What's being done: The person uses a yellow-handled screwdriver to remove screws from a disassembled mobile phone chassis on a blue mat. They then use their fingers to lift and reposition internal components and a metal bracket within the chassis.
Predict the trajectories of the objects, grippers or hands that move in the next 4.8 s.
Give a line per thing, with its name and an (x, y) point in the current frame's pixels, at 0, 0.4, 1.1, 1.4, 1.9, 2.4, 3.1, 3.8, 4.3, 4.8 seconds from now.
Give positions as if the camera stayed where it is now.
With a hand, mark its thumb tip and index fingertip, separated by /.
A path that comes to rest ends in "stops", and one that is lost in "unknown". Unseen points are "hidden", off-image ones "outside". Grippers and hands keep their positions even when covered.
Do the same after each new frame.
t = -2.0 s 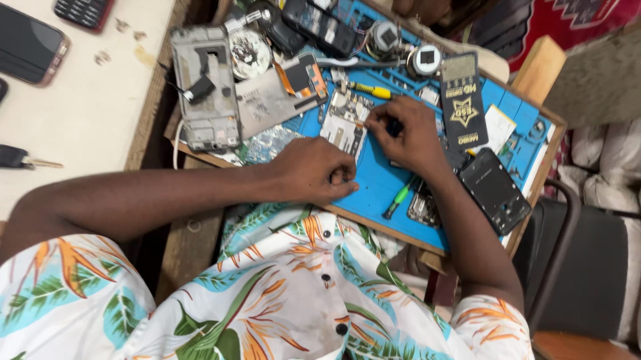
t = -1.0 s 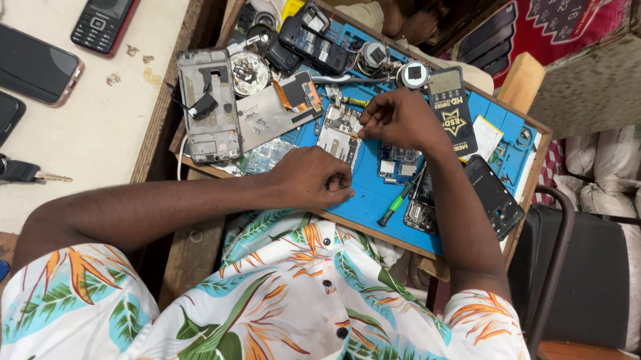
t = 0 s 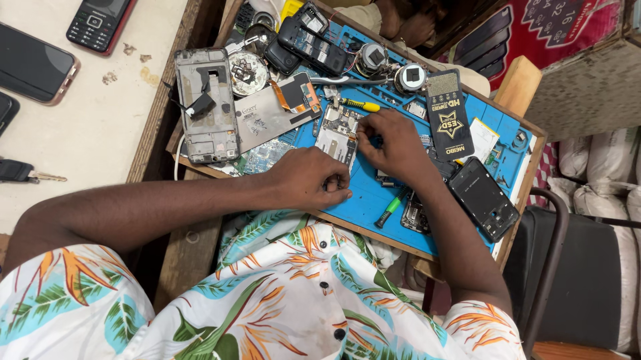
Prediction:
small orange flex cable component: (353, 136) (352, 136) (352, 139) (352, 139) (352, 139) (353, 141) (368, 142) (358, 160) (355, 147) (355, 153)
left hand: (345, 197)/(337, 190) (345, 196)/(337, 189) (343, 198)/(336, 192) (343, 199)/(335, 193) (344, 198)/(335, 193) (344, 198)/(336, 192) (346, 190)/(341, 184) (352, 167)/(355, 156) (349, 159)/(347, 151) (350, 159)/(347, 150)
right hand: (360, 137)/(363, 129) (360, 137)/(363, 128) (366, 135)/(362, 127) (365, 143)/(364, 134) (364, 150)/(364, 140) (364, 151)/(363, 140) (376, 138)/(378, 134) (366, 160)/(377, 154) (361, 154)/(360, 144) (360, 154)/(363, 149)

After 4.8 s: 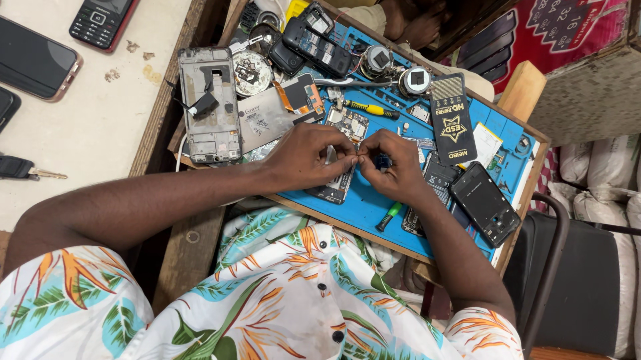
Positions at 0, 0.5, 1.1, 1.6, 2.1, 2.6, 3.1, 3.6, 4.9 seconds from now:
small orange flex cable component: (358, 157) (360, 158) (368, 148) (357, 146) stops
left hand: (352, 163)/(349, 154) (353, 165)/(351, 151) (342, 167)/(346, 154) stops
right hand: (362, 158)/(365, 152) (365, 158)/(369, 152) (371, 149)/(376, 144) (365, 148)/(369, 142) (363, 150)/(368, 144) (363, 149)/(368, 143) (363, 151)/(366, 145) (363, 149)/(363, 140) (365, 145)/(367, 138)

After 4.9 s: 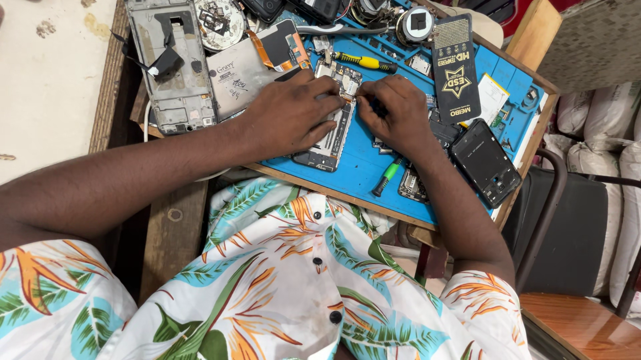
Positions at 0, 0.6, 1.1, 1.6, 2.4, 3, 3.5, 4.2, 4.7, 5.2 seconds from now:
right hand: (360, 100)/(363, 92) (360, 103)/(362, 93) (357, 109)/(357, 89) (355, 117)/(356, 91) (355, 115)/(358, 91) (355, 113)/(355, 94) (354, 111)/(356, 92) stops

